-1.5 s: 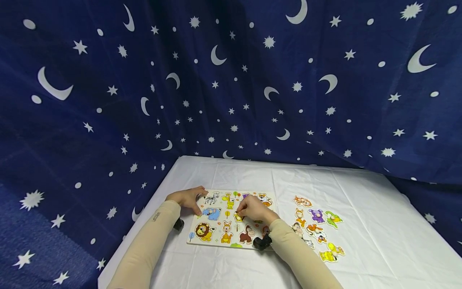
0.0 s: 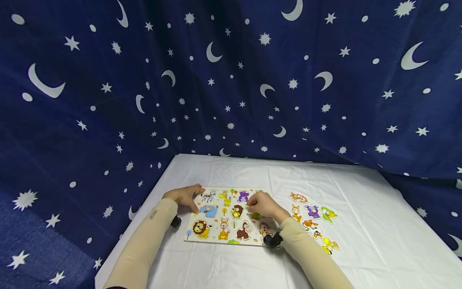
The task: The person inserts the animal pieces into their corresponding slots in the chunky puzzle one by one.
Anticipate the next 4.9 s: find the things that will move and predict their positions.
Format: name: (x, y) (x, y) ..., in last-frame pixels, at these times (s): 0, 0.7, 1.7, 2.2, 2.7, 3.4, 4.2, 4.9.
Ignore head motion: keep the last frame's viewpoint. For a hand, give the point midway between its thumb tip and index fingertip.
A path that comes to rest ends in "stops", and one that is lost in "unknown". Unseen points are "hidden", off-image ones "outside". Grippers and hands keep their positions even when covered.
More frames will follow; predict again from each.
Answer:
right hand: (253, 211) (273, 215) (294, 222) (295, 226) (294, 228) (293, 227) (294, 226) (289, 226)

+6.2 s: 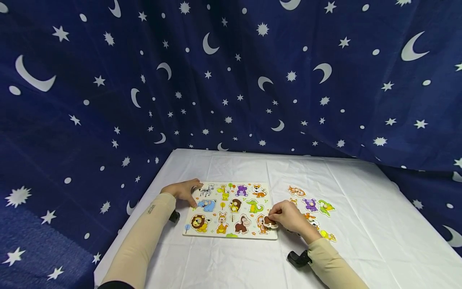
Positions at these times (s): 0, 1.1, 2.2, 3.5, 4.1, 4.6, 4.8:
brown gorilla puzzle piece: (271, 222) (259, 224) (246, 226) (242, 228) stops
right hand: (275, 221) (263, 222) (250, 224) (245, 227) stops

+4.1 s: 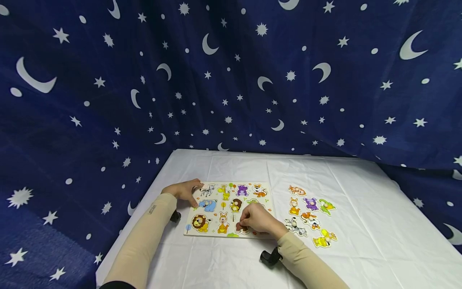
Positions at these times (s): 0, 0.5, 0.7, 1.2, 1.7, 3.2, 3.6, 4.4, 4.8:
orange kangaroo puzzle piece: (295, 207) (295, 207) (295, 207) (295, 207) (295, 207) (293, 208) (293, 208) (289, 208) (285, 209)
right hand: (246, 227) (246, 227) (247, 225) (264, 214) (289, 202) (298, 208) (298, 208) (295, 207) (292, 207)

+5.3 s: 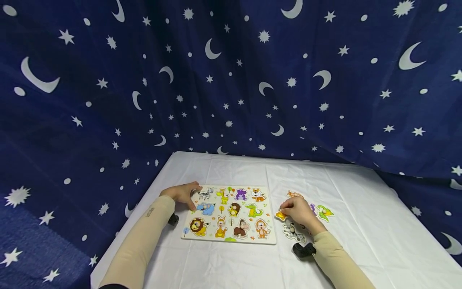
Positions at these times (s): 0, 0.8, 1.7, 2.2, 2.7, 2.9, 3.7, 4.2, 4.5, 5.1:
orange kangaroo puzzle piece: (282, 214) (276, 215) (269, 215) (266, 215) (264, 215) (262, 215) (257, 214) (254, 215) (252, 215) (249, 218)
right hand: (287, 213) (281, 213) (273, 214) (270, 214) (267, 214) (265, 214) (260, 213) (257, 214) (255, 214) (251, 216)

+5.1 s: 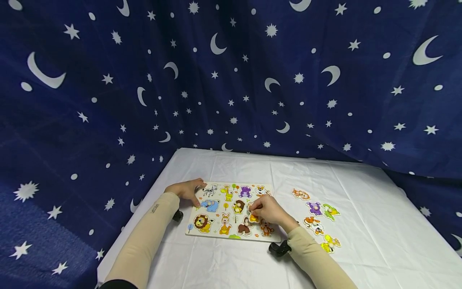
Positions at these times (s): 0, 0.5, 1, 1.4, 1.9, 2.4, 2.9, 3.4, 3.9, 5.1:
orange kangaroo puzzle piece: (253, 216) (250, 219) (246, 220) (243, 221) (238, 223) (234, 223) (230, 225) (227, 226) stops
right hand: (256, 215) (252, 218) (248, 219) (245, 220) (240, 221) (235, 221) (231, 224) (229, 225) stops

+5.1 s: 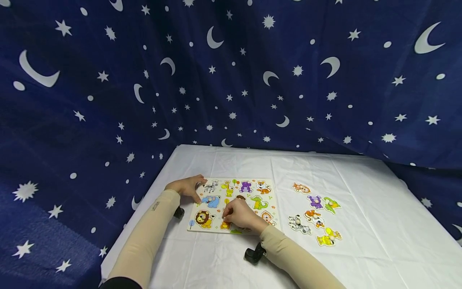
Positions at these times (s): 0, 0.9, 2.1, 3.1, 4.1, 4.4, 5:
right hand: (228, 222) (234, 219) (265, 222) (291, 219) (303, 224) stops

